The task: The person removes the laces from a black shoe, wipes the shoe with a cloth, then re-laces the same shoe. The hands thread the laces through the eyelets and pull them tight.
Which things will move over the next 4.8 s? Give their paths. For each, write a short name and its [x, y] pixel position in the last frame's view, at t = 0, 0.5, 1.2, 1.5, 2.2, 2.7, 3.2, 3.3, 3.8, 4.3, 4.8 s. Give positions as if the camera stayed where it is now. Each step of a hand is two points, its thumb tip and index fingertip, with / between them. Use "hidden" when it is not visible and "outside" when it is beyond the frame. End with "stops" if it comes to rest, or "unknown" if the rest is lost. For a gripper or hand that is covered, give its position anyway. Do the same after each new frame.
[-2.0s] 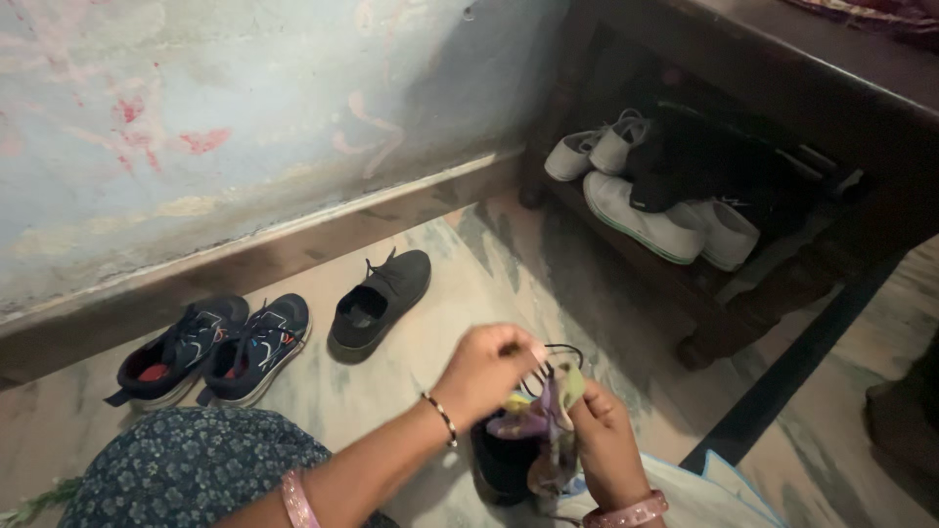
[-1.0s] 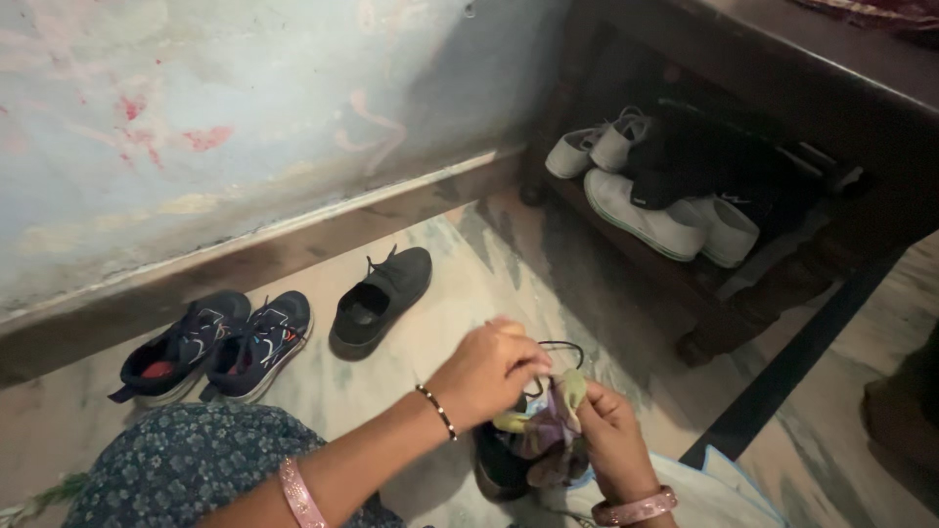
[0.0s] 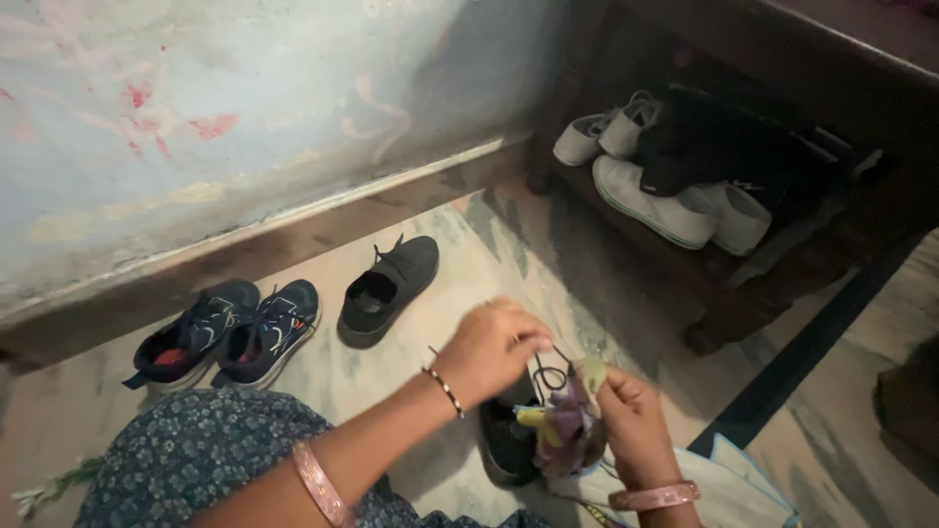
black shoelace: [553, 371] [537, 338] [543, 311] [486, 282] [509, 284] [446, 373] [472, 432] [552, 325] [445, 389] [454, 375] [456, 380]
floral and white cloth with blue trim: [566, 425] [592, 425] [585, 418] [606, 428] [603, 427] [680, 444] [547, 437] [561, 433] [671, 411] [583, 428] [593, 425]
left hand: [545, 342]/[546, 338] [499, 316]/[502, 296] [514, 291]/[514, 286] [466, 270]/[465, 262] [496, 285]/[494, 282] [496, 295]/[496, 299] [549, 343]/[552, 347] [526, 311]/[534, 311] [463, 257]/[467, 258] [575, 363]/[568, 359] [573, 365]/[586, 362]
right hand: [592, 378]/[572, 380] [631, 375]/[611, 371] [620, 367]/[603, 372] [655, 378]/[632, 374] [651, 376]/[632, 380] [766, 400]/[744, 389] [585, 375]/[565, 382] [601, 383]/[579, 389] [743, 391]/[692, 375] [604, 371]/[590, 360] [622, 369]/[605, 374]

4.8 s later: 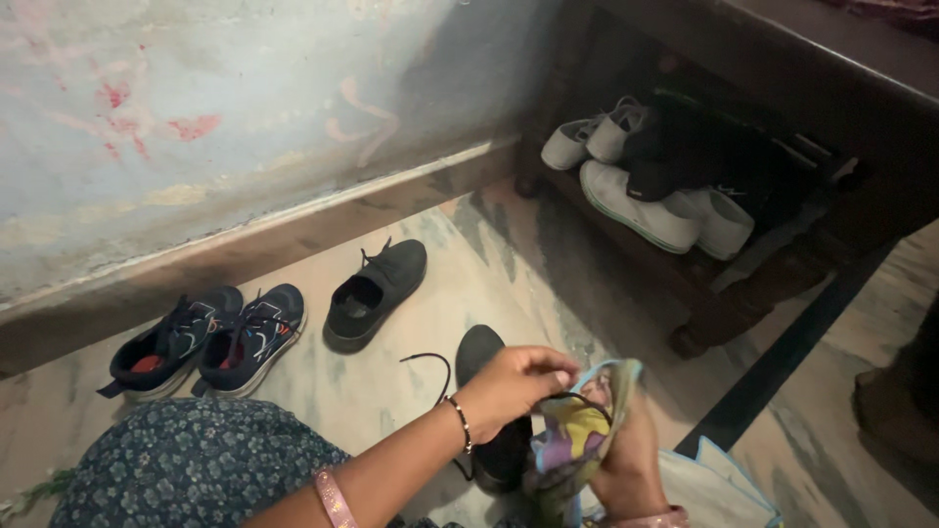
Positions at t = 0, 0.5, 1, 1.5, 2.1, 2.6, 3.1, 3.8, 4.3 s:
black shoelace: [445, 389] [433, 412] [446, 384] [433, 411] [439, 396] [441, 389] [440, 391] [446, 460] [428, 450]
floral and white cloth with blue trim: [581, 433] [583, 420] [564, 428] [585, 449] [563, 441] [559, 434] [554, 446] [559, 429] [575, 439]
left hand: [561, 372]/[574, 370] [572, 390]/[585, 363] [563, 359]/[575, 357] [487, 282]/[487, 272] [557, 383]/[588, 360] [558, 376]/[567, 354] [563, 382]/[567, 365] [556, 362]/[561, 356] [521, 339]/[526, 334]
right hand: [610, 377]/[593, 381] [612, 371]/[574, 371] [583, 375]/[554, 386] [608, 401]/[586, 440] [583, 394]/[562, 383] [588, 378]/[564, 377] [581, 389]/[559, 387] [585, 382]/[559, 396] [614, 386]/[587, 397]

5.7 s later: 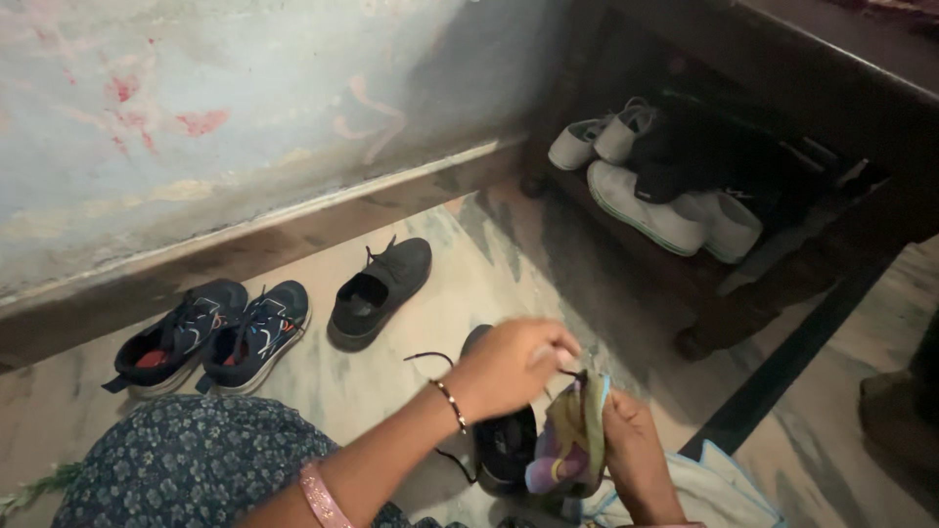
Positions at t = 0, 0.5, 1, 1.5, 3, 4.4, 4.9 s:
black shoelace: [452, 458] [569, 352] [534, 335] [577, 361] [486, 269] [520, 295] [469, 237]
floral and white cloth with blue trim: [572, 437] [577, 437] [610, 446] [585, 446] [644, 447] [595, 440] [619, 455]
left hand: [554, 357]/[566, 352] [552, 329]/[551, 326] [502, 308]/[513, 289] [568, 355]/[569, 348] [439, 242]/[436, 243] [509, 283]/[500, 275] [416, 222]/[412, 201]
right hand: [598, 390]/[573, 406] [606, 383]/[577, 402] [652, 391]/[621, 405] [617, 384]/[589, 400] [702, 382]/[664, 399] [631, 394]/[603, 403] [692, 403]/[674, 403]

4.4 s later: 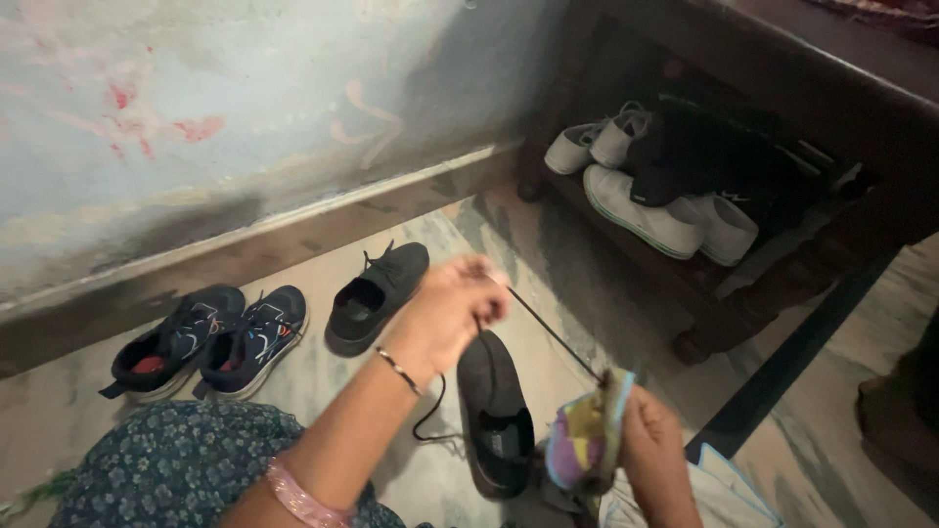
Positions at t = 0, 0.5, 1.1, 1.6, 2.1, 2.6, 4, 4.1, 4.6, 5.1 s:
black shoelace: [514, 296] [462, 240] [431, 380] [514, 312] [426, 277] [277, 271] [382, 359] stops
floral and white cloth with blue trim: [588, 439] [613, 454] [568, 418] [544, 428] [615, 457] [634, 412] [545, 425] [527, 415] [510, 398] [584, 451]
black shoe without laces: [494, 412] [494, 412] [494, 412] [494, 412] [494, 412] [494, 412] [502, 377] [495, 371] [491, 376] [511, 385]
left hand: [502, 284]/[493, 276] [410, 225]/[406, 204] [570, 367]/[586, 342] [488, 270]/[489, 258] [187, 135]/[167, 123] [390, 229]/[403, 226] [499, 397]/[483, 382] [492, 381]/[476, 371] [485, 388]/[480, 356] [500, 392]/[499, 363]
right hand: [623, 392]/[596, 402] [684, 401]/[666, 401] [583, 400]/[592, 350] [559, 396]/[542, 385] [681, 420]/[668, 425] [697, 369]/[658, 366] [576, 371]/[550, 382] [535, 385]/[523, 380] [505, 406]/[503, 395] [517, 409]/[495, 373]

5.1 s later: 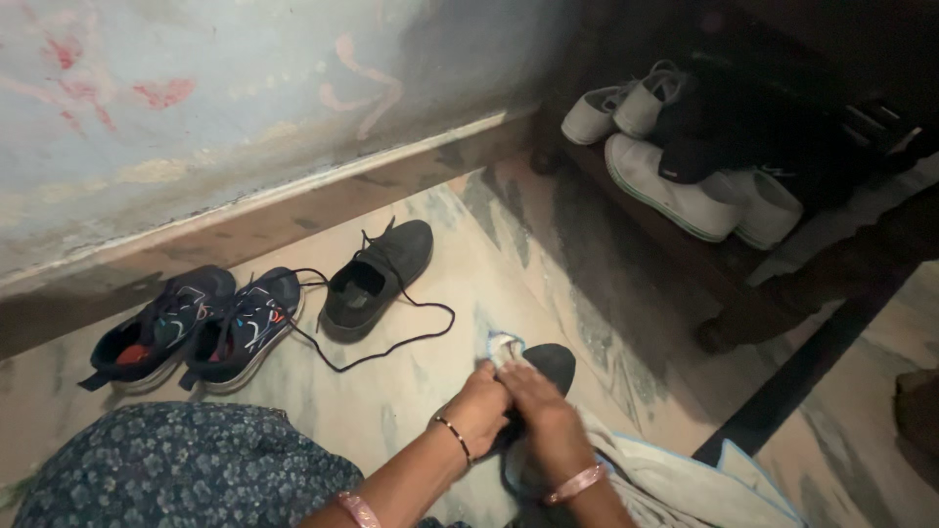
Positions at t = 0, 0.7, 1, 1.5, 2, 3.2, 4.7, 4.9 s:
floral and white cloth with blue trim: [609, 462] [620, 473] [623, 474] [628, 473] [629, 476] [622, 471] [632, 474] [648, 475]
black shoe without laces: [528, 384] [520, 397] [518, 399] [512, 394] [514, 405] [512, 386] [496, 406] [519, 401]
left hand: [516, 389]/[515, 355] [515, 403]/[508, 359] [515, 409]/[504, 360] [508, 405]/[509, 356] [509, 402]/[506, 351] [512, 372]/[512, 343] [519, 415]/[496, 361] [520, 419]/[490, 367]
right hand: [534, 410]/[510, 370] [535, 403]/[520, 368] [561, 403]/[550, 369] [544, 425]/[526, 392] [554, 424]/[524, 377] [551, 405]/[552, 373] [532, 386]/[516, 364] [558, 382]/[546, 363]

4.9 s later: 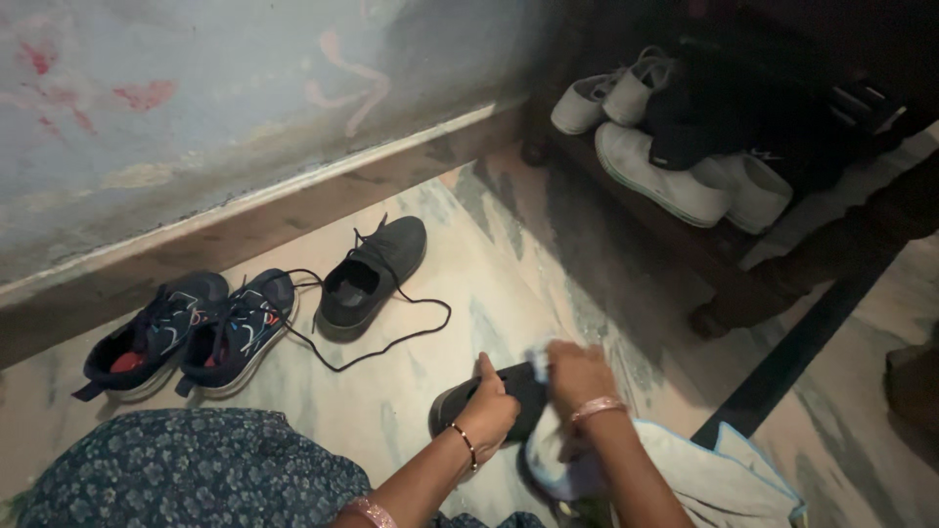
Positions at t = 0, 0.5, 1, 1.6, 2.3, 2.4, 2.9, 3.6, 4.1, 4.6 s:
floral and white cloth with blue trim: [646, 462] [657, 465] [648, 466] [653, 472] [646, 478] [644, 477] [649, 480] [652, 487] [694, 488] [694, 488]
black shoe without laces: [514, 393] [513, 392] [514, 389] [517, 394] [514, 395] [510, 389] [513, 363] [511, 372] [523, 378] [530, 383]
left hand: [517, 411]/[484, 360] [512, 412]/[482, 356] [517, 405]/[492, 359] [516, 407]/[498, 359] [516, 404]/[498, 356] [515, 401]/[499, 353] [518, 373]/[510, 342] [497, 376]/[496, 369] [532, 412]/[530, 407] [537, 420]/[528, 356]
right hand: [553, 372]/[541, 354] [564, 375]/[558, 351] [553, 421]/[555, 378] [560, 407]/[577, 365] [525, 438]/[558, 375] [521, 422]/[543, 382] [516, 414]/[527, 398] [514, 405]/[509, 408] [551, 376]/[556, 384] [540, 391]/[566, 366]

